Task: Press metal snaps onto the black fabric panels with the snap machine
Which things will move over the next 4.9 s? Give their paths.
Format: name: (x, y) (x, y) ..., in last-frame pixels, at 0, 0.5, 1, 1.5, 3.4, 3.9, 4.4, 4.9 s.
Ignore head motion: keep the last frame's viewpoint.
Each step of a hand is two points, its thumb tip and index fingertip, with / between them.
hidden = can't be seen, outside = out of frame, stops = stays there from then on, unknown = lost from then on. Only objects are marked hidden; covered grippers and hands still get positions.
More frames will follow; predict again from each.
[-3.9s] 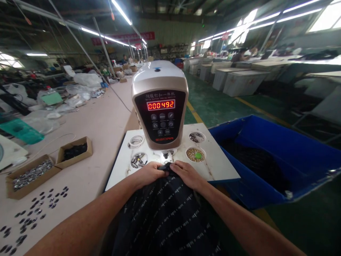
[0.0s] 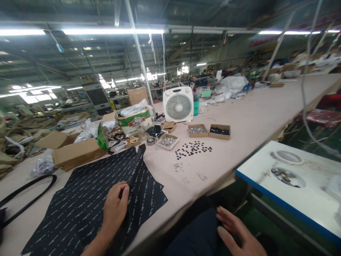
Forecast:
black printed fabric panel: (101, 199) (149, 220) (170, 220) (183, 232) hidden (214, 220) (201, 225) outside
small metal snap piece: hidden hidden hidden hidden hidden (185, 155) (191, 181) (216, 235)
left hand: (126, 187)/(128, 187) (153, 200)/(148, 179) (162, 179)/(163, 179) (190, 188)/(187, 193) unknown
right hand: (219, 224)/(219, 210) (178, 200)/(172, 191) (214, 197)/(227, 179) (210, 194)/(208, 164) (189, 174)/(187, 172) (187, 156)/(186, 156) (192, 177)/(191, 178) (217, 243)/(216, 233)

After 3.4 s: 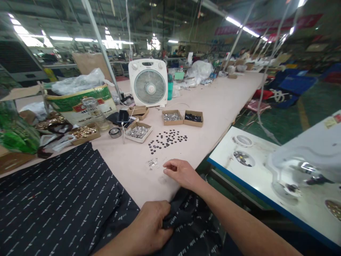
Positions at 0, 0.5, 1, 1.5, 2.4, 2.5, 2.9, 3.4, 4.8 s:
black printed fabric panel: hidden (189, 210) (181, 231) outside outside outside outside outside outside
small metal snap piece: hidden (160, 147) (168, 181) (200, 250) outside outside hidden hidden hidden
right hand: (166, 172)/(164, 170) (162, 147)/(161, 148) (169, 177)/(169, 178) outside/(200, 248) outside/(196, 254) outside/(195, 255) outside/(195, 248) outside/(191, 240) outside

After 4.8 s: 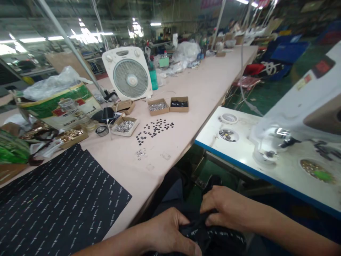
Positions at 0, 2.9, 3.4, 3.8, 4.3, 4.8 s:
black printed fabric panel: (200, 231) hidden hidden (293, 225) (287, 236) (278, 204)
right hand: (208, 219)/(205, 222) (292, 149)/(297, 151) (294, 148)/(296, 148) (294, 196)/(295, 174) (286, 223)/(285, 217) (290, 179)/(281, 176)

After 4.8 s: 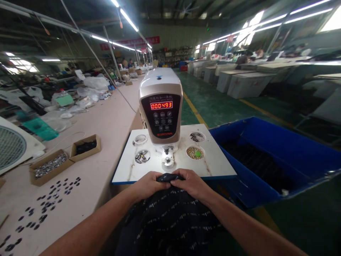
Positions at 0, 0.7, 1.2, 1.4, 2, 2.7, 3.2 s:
black printed fabric panel: (170, 212) (166, 186) (167, 178) (166, 178) (167, 180) (168, 183) (168, 183)
left hand: (172, 186)/(170, 187) (168, 168)/(168, 169) (168, 161)/(169, 160) (169, 159)/(169, 157) (168, 158)/(168, 159) (165, 159)/(163, 160) (165, 160)/(163, 160)
right hand: (171, 181)/(170, 179) (168, 163)/(168, 162) (170, 155)/(169, 156) stops

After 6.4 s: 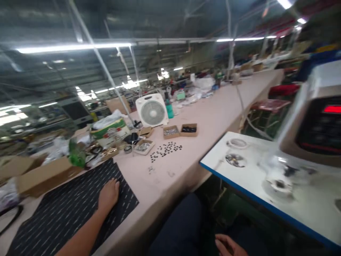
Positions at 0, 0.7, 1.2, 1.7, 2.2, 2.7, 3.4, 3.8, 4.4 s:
black printed fabric panel: (75, 210) (58, 249) (133, 229) (137, 230) (139, 235) (135, 242) (145, 222) (168, 213) hidden
left hand: (119, 183)/(118, 181) (130, 223)/(131, 203) (125, 189)/(121, 171) (148, 190)/(152, 189) (146, 206)/(150, 209) (144, 216)/(150, 215) (151, 207)/(155, 207) (158, 227)/(159, 221) unknown

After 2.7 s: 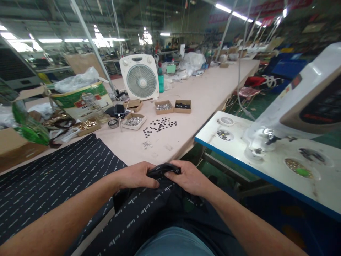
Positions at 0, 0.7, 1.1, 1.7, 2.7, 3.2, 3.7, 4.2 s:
black printed fabric panel: (152, 210) (157, 191) (171, 181) hidden (183, 220) (185, 222) (183, 224) (182, 212)
small metal snap piece: hidden hidden hidden (150, 133) (179, 197) (182, 199) (179, 200) hidden
left hand: (158, 186)/(161, 185) (162, 177)/(163, 177) (163, 193)/(163, 188) unknown
right hand: (167, 174)/(166, 176) (167, 170)/(165, 169) (157, 145)/(157, 145) (150, 134)/(150, 136) (181, 199)/(179, 189) (186, 202)/(180, 187) (182, 201)/(175, 191) (183, 234)/(177, 185)

